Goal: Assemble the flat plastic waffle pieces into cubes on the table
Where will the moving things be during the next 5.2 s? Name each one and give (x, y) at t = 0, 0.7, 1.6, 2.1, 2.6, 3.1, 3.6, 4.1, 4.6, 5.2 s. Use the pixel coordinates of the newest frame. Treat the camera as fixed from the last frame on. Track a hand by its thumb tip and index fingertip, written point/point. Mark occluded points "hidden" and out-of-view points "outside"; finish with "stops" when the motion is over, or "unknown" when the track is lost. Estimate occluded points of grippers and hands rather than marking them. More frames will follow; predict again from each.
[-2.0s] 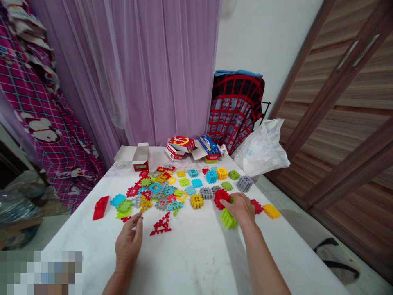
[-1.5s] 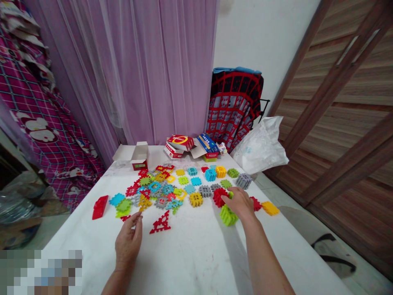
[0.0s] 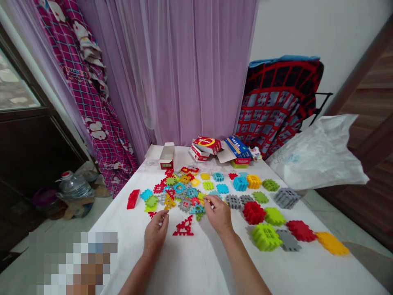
green waffle piece: hidden (174, 183) (176, 185) (192, 200) (184, 205) (188, 202) (202, 197) (202, 198) (198, 200) (256, 181)
left hand: (167, 215)/(168, 212) (177, 185)/(175, 182) (176, 185)/(174, 181) (191, 201)/(185, 201) (184, 208)/(177, 210) (186, 204)/(182, 208) (171, 206)/(172, 202) (166, 204)/(167, 200) (164, 201)/(166, 199) (164, 200)/(165, 198)
right hand: (207, 200)/(202, 200) (217, 195)/(211, 194) (226, 192)/(219, 191) (203, 201)/(201, 195) (188, 212)/(187, 199) (188, 212)/(189, 197) (202, 205)/(205, 194) (201, 206)/(205, 195) (198, 208)/(201, 196) (253, 187)/(259, 180)

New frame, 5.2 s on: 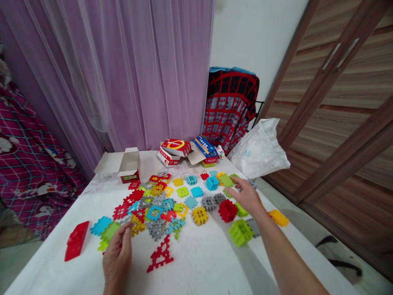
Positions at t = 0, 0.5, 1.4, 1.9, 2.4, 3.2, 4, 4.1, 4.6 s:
green waffle piece: (227, 181) (231, 189) (230, 191) stops
right hand: (226, 187)/(228, 179) (231, 193)/(234, 186) (231, 196)/(233, 192) (232, 198)/(233, 193) (233, 198)/(233, 193) (230, 198)/(233, 194) (230, 197)/(233, 193) stops

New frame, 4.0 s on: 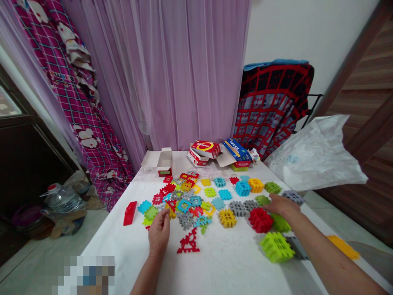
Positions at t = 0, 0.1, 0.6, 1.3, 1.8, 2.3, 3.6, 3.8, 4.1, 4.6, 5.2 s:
green waffle piece: (262, 200) (263, 200) (263, 200) (266, 203) (269, 205) (269, 205) hidden hidden hidden hidden hidden
green waffle piece: (150, 213) (150, 213) (150, 213) (152, 212) (189, 211) (192, 215) (266, 199) stops
left hand: (167, 215)/(169, 211) (167, 215)/(169, 211) (167, 216)/(170, 211) (154, 213)/(151, 212) (182, 204)/(183, 212) (189, 204)/(187, 215) (166, 218)/(166, 209) stops
right hand: (265, 206)/(269, 202) (266, 206)/(269, 202) (262, 205)/(266, 200) (254, 193)/(255, 187) (200, 219)/(196, 199) (195, 225)/(193, 203) (265, 205)/(266, 195) (265, 205)/(264, 193) (265, 205)/(263, 191) (265, 205)/(263, 191) (269, 208)/(263, 192)

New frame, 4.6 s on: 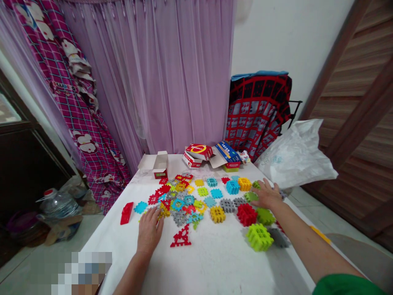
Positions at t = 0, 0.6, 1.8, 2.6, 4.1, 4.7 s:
blue waffle piece with round hole: (177, 205) (177, 205) (177, 205) (177, 205) (178, 205) (182, 215)
left hand: (160, 217)/(161, 210) (160, 218)/(161, 210) (161, 218)/(162, 210) (161, 219)/(165, 213) (174, 210)/(178, 208) (177, 211)/(177, 215)
right hand: (253, 202)/(251, 190) (256, 204)/(252, 190) (184, 208)/(179, 204) (185, 222)/(180, 221) (192, 218)/(187, 217) (188, 218)/(188, 207)

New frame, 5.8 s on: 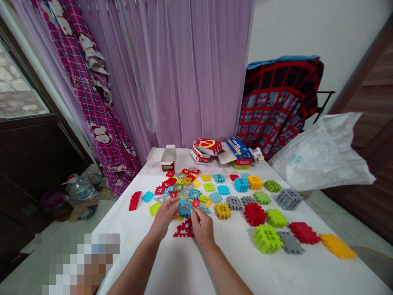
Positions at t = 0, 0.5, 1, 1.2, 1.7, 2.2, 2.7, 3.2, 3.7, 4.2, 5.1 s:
blue waffle piece with round hole: (185, 207) (185, 205) (185, 212) (185, 214) (191, 210) (244, 180) (242, 180) stops
left hand: (182, 204)/(179, 202) (181, 202)/(179, 204) (182, 206)/(182, 207) (183, 207)/(183, 208) (182, 204)/(183, 205) (158, 211)/(158, 205) stops
right hand: (193, 210)/(189, 215) (191, 210)/(190, 210) (187, 220)/(184, 200) (186, 221)/(183, 201) (194, 214)/(193, 194) (243, 184)/(244, 170) (242, 184)/(241, 170) (242, 183)/(241, 169) (242, 184)/(240, 170) (242, 185)/(241, 171) (246, 173)/(242, 168)

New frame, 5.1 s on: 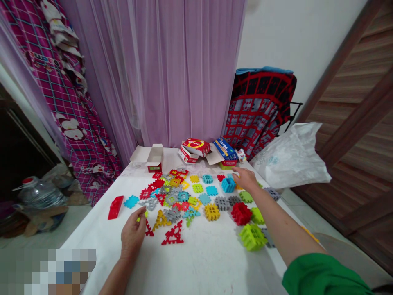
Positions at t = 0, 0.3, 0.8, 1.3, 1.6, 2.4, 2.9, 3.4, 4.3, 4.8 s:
blue waffle piece with cutouts: (183, 196) (183, 196) (183, 197) (182, 195) (180, 200) (179, 197) (184, 192) (183, 190) (205, 176) (208, 177)
left hand: (144, 214)/(145, 209) (147, 212)/(150, 207) (148, 209)/(151, 204) stops
right hand: (233, 174)/(230, 169) (217, 179)/(213, 176) (182, 204)/(180, 194) (185, 188)/(184, 194) (182, 193)/(179, 194) (186, 199)/(174, 191) (184, 197)/(183, 187) (183, 197)/(181, 184) (207, 182)/(201, 168) (212, 181)/(204, 168)

